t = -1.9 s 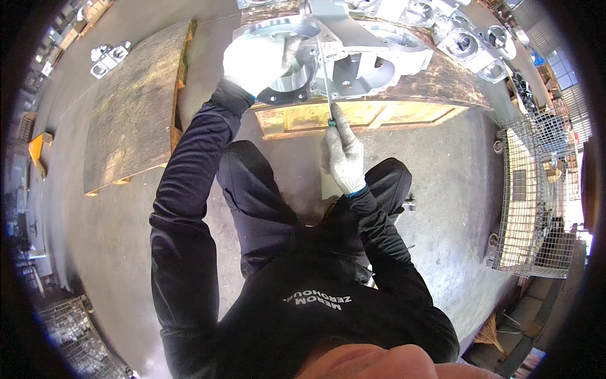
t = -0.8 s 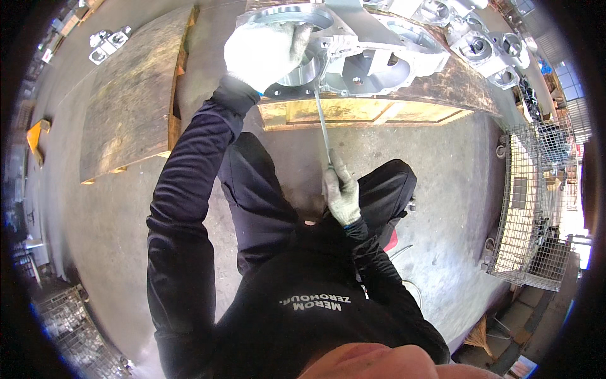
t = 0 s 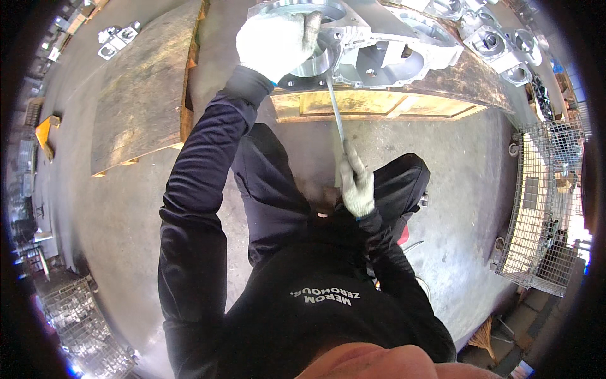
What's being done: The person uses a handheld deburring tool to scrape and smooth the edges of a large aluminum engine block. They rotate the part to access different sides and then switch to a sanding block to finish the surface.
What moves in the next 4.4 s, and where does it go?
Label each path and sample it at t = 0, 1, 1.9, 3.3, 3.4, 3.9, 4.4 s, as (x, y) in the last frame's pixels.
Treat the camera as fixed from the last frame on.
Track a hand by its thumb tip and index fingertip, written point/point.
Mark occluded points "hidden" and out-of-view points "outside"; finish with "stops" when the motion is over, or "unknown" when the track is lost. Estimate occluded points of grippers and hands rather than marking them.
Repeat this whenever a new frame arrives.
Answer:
metal hand file with green and black handle: (340, 129) (264, 89) (260, 80) (381, 105) (379, 117) (375, 95) (357, 67)
left hand: (301, 27)/(294, 19) (307, 26)/(310, 15) (309, 17)/(300, 10) (387, 94)/(383, 116) (385, 93)/(379, 114) (377, 84)/(370, 96) (302, 2)/(285, 16)
right hand: (344, 163)/(347, 141) (282, 93)/(268, 97) (277, 86)/(266, 86) (393, 142)/(397, 124) (391, 146)/(394, 129) (381, 128)/(385, 110) (357, 79)/(352, 68)

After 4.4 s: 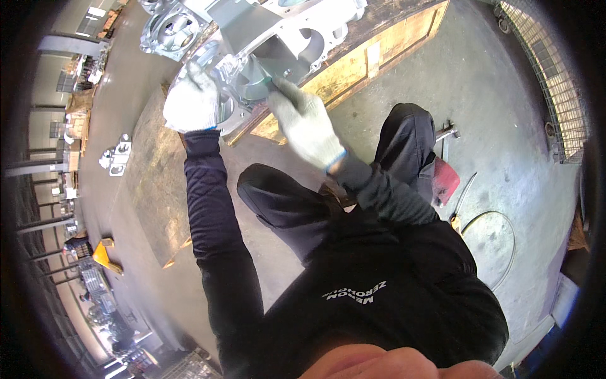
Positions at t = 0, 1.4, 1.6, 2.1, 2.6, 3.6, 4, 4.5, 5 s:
metal hand file with green and black handle: (269, 81) (306, 72) (266, 92) (295, 68) (292, 67) (343, 81) (347, 57) (353, 61) (324, 57)
left hand: (196, 66)/(199, 81) (329, 232)/(340, 193) (335, 214)/(345, 177) (300, 199)/(290, 139) (202, 69)/(201, 81) (222, 60)/(211, 58) (229, 58)/(224, 51) (205, 64)/(208, 68) (209, 60)/(211, 62)
right hand: (272, 92)/(270, 82) (319, 91)/(313, 63) (316, 91)/(298, 60) (322, 93)/(309, 81) (298, 77)/(292, 63) (388, 111)/(367, 82) (372, 91)/(371, 66) (377, 102)/(374, 81) (323, 70)/(327, 58)

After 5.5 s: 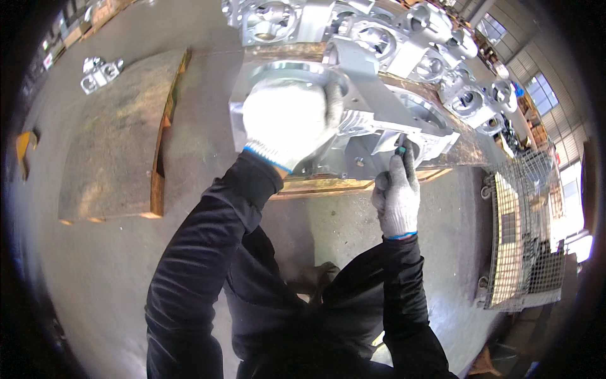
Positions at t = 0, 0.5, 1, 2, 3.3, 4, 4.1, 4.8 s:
metal hand file with green and black handle: (401, 148) (390, 173) (390, 172) (388, 184) (387, 189) (390, 184) (387, 190) (381, 185)
left hand: (334, 90)/(314, 107) (324, 91)/(310, 98) (323, 91)/(305, 100) (324, 91)/(305, 103) (327, 89)/(308, 104) (324, 88)/(305, 103) (324, 88)/(305, 102) (320, 85)/(295, 103)
right hand: (389, 171)/(393, 151) (382, 191)/(388, 174) (384, 190)/(391, 173) (382, 193)/(387, 175) (381, 204)/(387, 184) (387, 198)/(384, 179) (386, 201)/(384, 182) (378, 198)/(381, 177)

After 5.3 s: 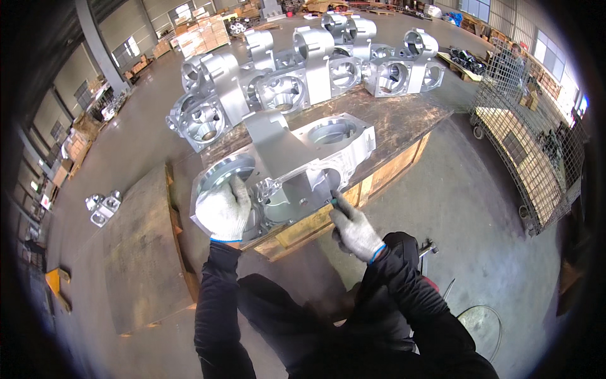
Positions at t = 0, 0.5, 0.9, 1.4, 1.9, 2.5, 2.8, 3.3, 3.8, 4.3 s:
metal hand file with green and black handle: (332, 197) (339, 201) (343, 215) (337, 201) (350, 210) (334, 194) (332, 195) (333, 189) (332, 183) (326, 190)
left hand: (237, 174)/(233, 190) (261, 194)/(248, 182) (343, 217)/(337, 202) (350, 190)/(334, 205) (348, 189)/(339, 205) (339, 192)/(339, 198) (336, 192)/(331, 188) (284, 177)/(255, 175) (286, 172)/(259, 177) (279, 172)/(263, 173)
right hand: (337, 220)/(336, 198) (342, 214)/(332, 206) (352, 221)/(347, 231) (352, 204)/(359, 215) (349, 201)/(346, 200) (346, 199)/(341, 203) (338, 205)/(333, 212) (334, 194)/(331, 195) (334, 196)/(333, 186) (331, 197)/(331, 197)

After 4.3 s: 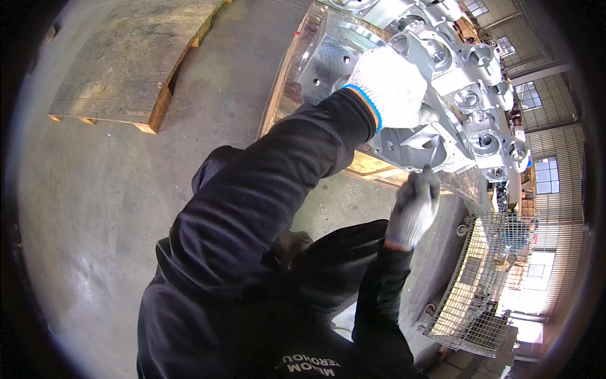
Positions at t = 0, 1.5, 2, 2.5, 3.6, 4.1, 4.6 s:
metal hand file with green and black handle: (429, 166) (427, 174) (428, 158) (411, 177) (375, 180) (344, 143) (371, 124)
left hand: (422, 110)/(402, 91) (430, 116)/(405, 93) (424, 118)/(399, 95) (425, 119)/(392, 89) (398, 88)/(377, 71) (373, 48)/(350, 38) (374, 42)/(346, 38)
right hand: (425, 175)/(425, 174) (433, 175)/(425, 163) (420, 172)/(428, 153) (410, 182)/(411, 167) (358, 209)/(363, 196) (350, 162)/(331, 144) (374, 132)/(361, 115)

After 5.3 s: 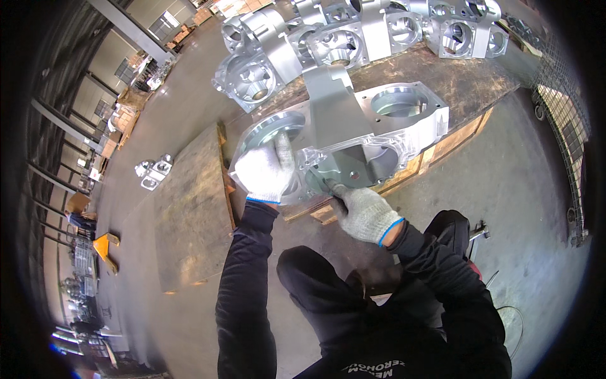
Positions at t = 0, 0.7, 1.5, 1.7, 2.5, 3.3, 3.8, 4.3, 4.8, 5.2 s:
metal hand file with green and black handle: (331, 190) (335, 187) (351, 191) (340, 186) (338, 183) (336, 196) (321, 181) (331, 201) (337, 193) (333, 189)
left hand: (283, 135)/(275, 143) (284, 136)/(281, 139) (286, 136)/(279, 144) (285, 136)/(279, 141) (282, 136)/(277, 148) (278, 137)/(271, 149) (281, 136)/(275, 147) (275, 139)/(270, 144) (287, 208)/(296, 193) (332, 196)/(340, 191)
right hand: (342, 207)/(335, 187) (352, 210)/(344, 191) (362, 209)/(351, 189) (351, 202)/(345, 186) (342, 195)/(336, 190) (342, 203)/(331, 191) (333, 184)/(319, 175) (332, 205)/(323, 189) (344, 200)/(336, 185) (345, 206)/(340, 187)

